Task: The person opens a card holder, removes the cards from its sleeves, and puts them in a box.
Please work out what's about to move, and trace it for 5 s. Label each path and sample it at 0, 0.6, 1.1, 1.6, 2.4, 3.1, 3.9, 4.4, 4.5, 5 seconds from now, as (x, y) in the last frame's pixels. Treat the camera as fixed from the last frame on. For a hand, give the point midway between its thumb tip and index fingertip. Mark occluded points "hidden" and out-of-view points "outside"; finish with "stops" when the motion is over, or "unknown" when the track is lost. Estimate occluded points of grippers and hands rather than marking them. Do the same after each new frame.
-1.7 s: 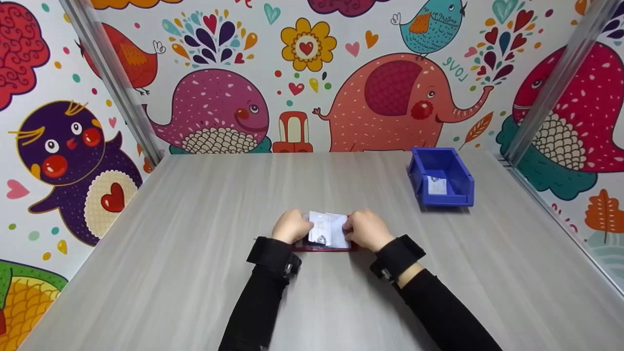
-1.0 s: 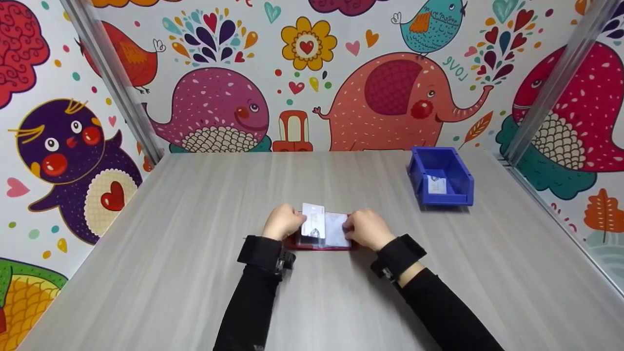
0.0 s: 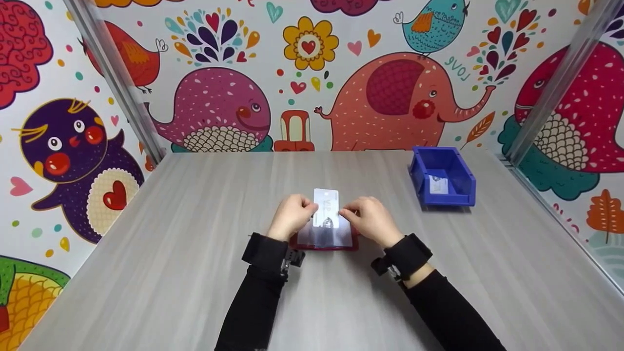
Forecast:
white printed card: (326, 209) (333, 207) (336, 209) (338, 209) (370, 198) (394, 191) (433, 179) (446, 172) stops
left hand: (313, 214) (321, 213) (324, 217) (327, 219) (300, 219) (297, 228) stops
right hand: (340, 218) (344, 221) (348, 223) (349, 222) (380, 208) (405, 201) (443, 188) (456, 182) stops

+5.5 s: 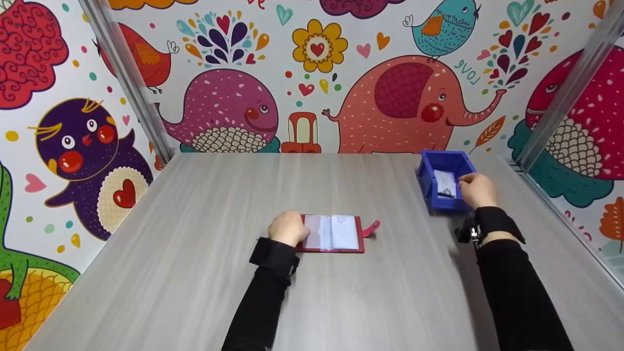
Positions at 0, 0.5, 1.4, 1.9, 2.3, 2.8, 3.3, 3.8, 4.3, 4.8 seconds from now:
right hand: (461, 185) (456, 184) (418, 188) (392, 200) (373, 213) (358, 222) (354, 224) (353, 229) stops

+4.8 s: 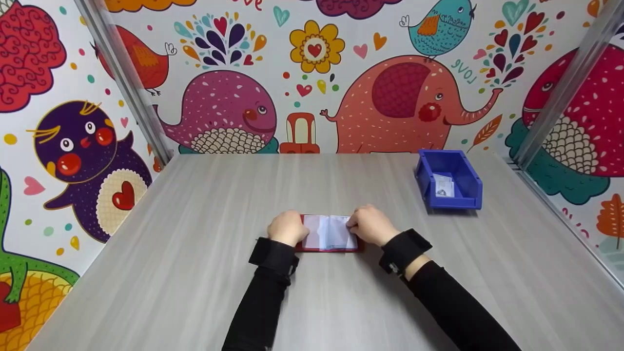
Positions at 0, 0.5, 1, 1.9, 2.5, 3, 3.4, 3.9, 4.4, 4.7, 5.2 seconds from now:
red card holder with clear sleeves: (330, 233) (329, 233) (328, 233) (337, 241) (346, 243) (343, 240) (342, 240) (336, 238) (330, 234) stops
left hand: (301, 233) (301, 233) (301, 230) (336, 232) (340, 238) (334, 240) (333, 238) (331, 235) (316, 233) (308, 232) (302, 233)

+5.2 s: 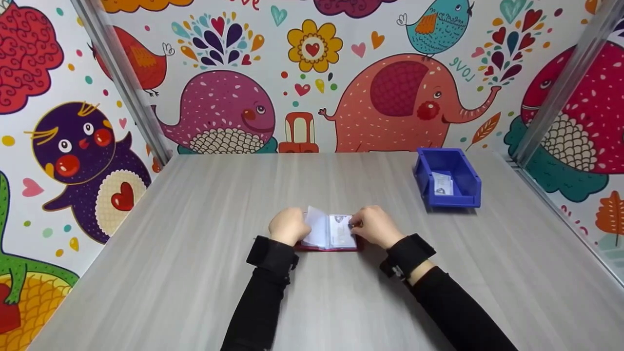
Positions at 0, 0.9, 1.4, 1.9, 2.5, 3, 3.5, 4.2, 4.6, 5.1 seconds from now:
left hand: (302, 232) (301, 233) (300, 236) (298, 235) (317, 227) (321, 230) stops

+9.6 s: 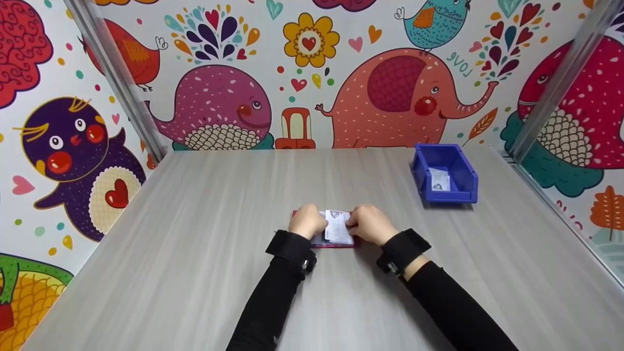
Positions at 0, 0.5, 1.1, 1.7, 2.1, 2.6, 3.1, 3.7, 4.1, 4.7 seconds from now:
white printed card: (335, 226) (331, 226) (327, 225) (321, 225) (316, 222) (321, 216) (328, 211) (333, 212) stops
left hand: (320, 228) (314, 228) (308, 226) (303, 225) (300, 222) (308, 217) (315, 214) (321, 215) stops
right hand: (348, 234) (348, 235) (348, 234) (347, 234) (347, 233) (348, 229) (344, 219) stops

